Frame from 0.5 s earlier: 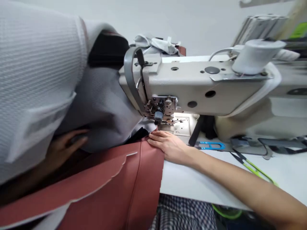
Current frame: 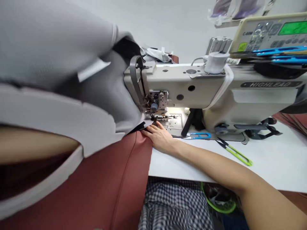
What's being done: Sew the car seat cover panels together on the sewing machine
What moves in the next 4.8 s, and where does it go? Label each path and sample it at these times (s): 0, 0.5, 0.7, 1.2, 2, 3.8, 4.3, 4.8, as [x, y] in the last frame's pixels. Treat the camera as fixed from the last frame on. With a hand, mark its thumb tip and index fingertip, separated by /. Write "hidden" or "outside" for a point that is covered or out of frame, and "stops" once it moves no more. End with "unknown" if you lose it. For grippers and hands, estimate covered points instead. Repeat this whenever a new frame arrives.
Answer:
gray and maroon car seat cover: [84, 118] [97, 120] [96, 128] [102, 130] [102, 126] [74, 139] [68, 144] [69, 151]
right hand: [150, 138]/[142, 132] [149, 139]/[147, 139] [150, 139]/[145, 137] [151, 140]/[145, 136] [152, 138]/[145, 133] [141, 141]/[143, 130] [131, 164]/[139, 140] [138, 166]/[141, 142]

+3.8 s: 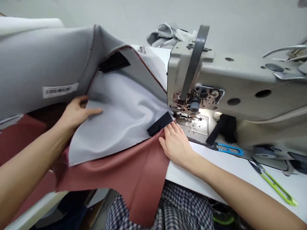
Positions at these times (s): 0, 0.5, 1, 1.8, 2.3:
gray and maroon car seat cover: [96, 121] [89, 125] [92, 136] [120, 119] [121, 120]
right hand: [161, 138]/[163, 126] [146, 159]/[157, 136] [154, 163]/[159, 139] [153, 163]/[159, 139] [151, 163]/[158, 139]

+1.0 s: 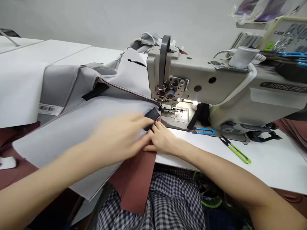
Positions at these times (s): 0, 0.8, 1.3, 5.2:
gray and maroon car seat cover: [82, 125] [108, 112] [109, 112] [106, 109]
left hand: [142, 131]/[144, 124] [153, 117]/[155, 119] [154, 115]/[153, 118] [155, 111]/[158, 113]

